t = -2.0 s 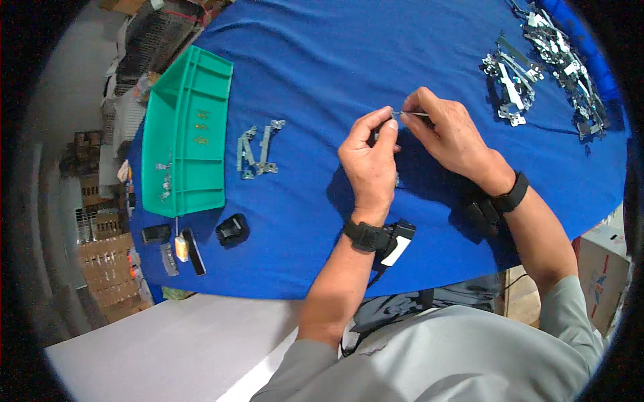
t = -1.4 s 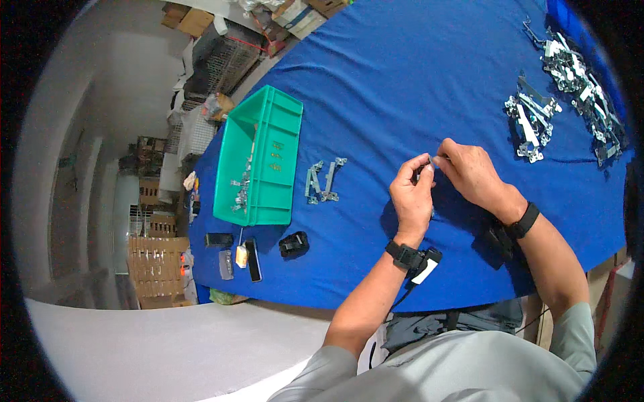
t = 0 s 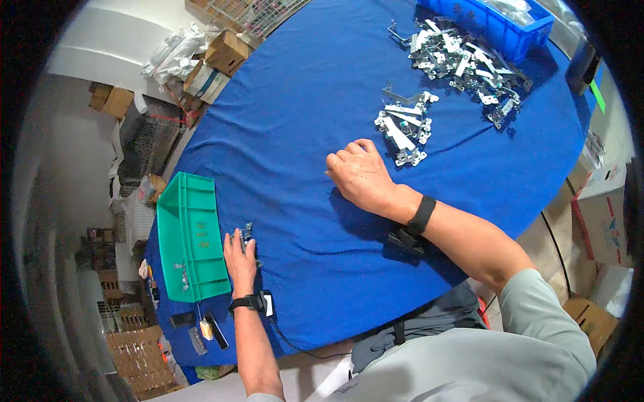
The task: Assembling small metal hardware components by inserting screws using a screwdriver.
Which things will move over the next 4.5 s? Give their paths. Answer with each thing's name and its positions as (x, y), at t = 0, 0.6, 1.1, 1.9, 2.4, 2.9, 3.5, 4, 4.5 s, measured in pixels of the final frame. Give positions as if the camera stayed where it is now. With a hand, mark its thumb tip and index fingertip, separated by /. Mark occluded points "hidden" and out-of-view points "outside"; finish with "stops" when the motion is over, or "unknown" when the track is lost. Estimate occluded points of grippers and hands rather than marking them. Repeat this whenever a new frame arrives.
silver metal hinge bracket: (401, 98) (374, 110) (348, 122) (325, 211) (314, 218) (309, 224) (319, 227) stops
thin metal screwdriver tool: (328, 172) hidden hidden hidden (321, 193) (317, 184) (323, 193) (322, 197) (321, 198)
left hand: (252, 241)/(235, 229) (256, 232)/(235, 221) (311, 219)/(279, 199) (337, 212)/(307, 187) (305, 210)/(304, 195) (301, 206)/(305, 201) (307, 207)/(306, 198) stops
right hand: (333, 172)/(335, 169) (380, 99)/(390, 99) (346, 120)/(353, 119) (320, 193)/(325, 198) (324, 190)/(331, 191) (318, 183)/(326, 188) (323, 197)/(327, 192) (323, 200)/(326, 196) (323, 200)/(325, 197)

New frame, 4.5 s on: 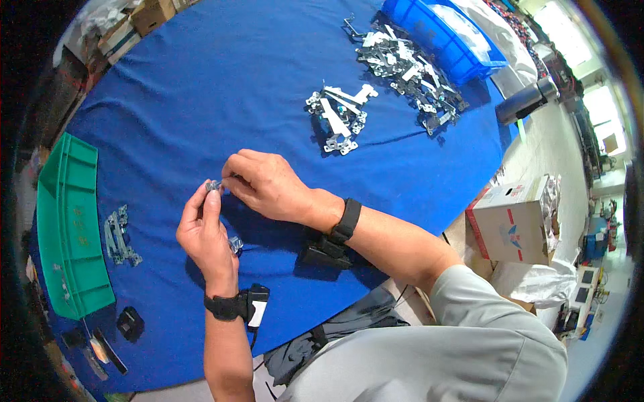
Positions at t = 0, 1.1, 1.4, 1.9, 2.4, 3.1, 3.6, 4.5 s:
silver metal hinge bracket: (223, 217) (224, 212) (224, 209) (225, 206) (232, 205) (232, 205) (228, 207) (221, 202)
thin metal screwdriver tool: (228, 180) (231, 173) (230, 171) (231, 169) (237, 169) (237, 169) (232, 172) (228, 168)
left hand: (209, 192)/(204, 180) (216, 187)/(210, 177) (215, 183)/(209, 175) (216, 181)/(210, 175) (224, 180)/(217, 170) (224, 180)/(215, 168) (219, 181)/(212, 170) (215, 177)/(206, 168)
right hand: (231, 183)/(233, 178) (228, 179)/(233, 173) (229, 175)/(231, 168) (228, 174)/(230, 166) (234, 174)/(236, 167) (235, 173)/(237, 167) (232, 174)/(234, 167) (229, 171)/(230, 164)

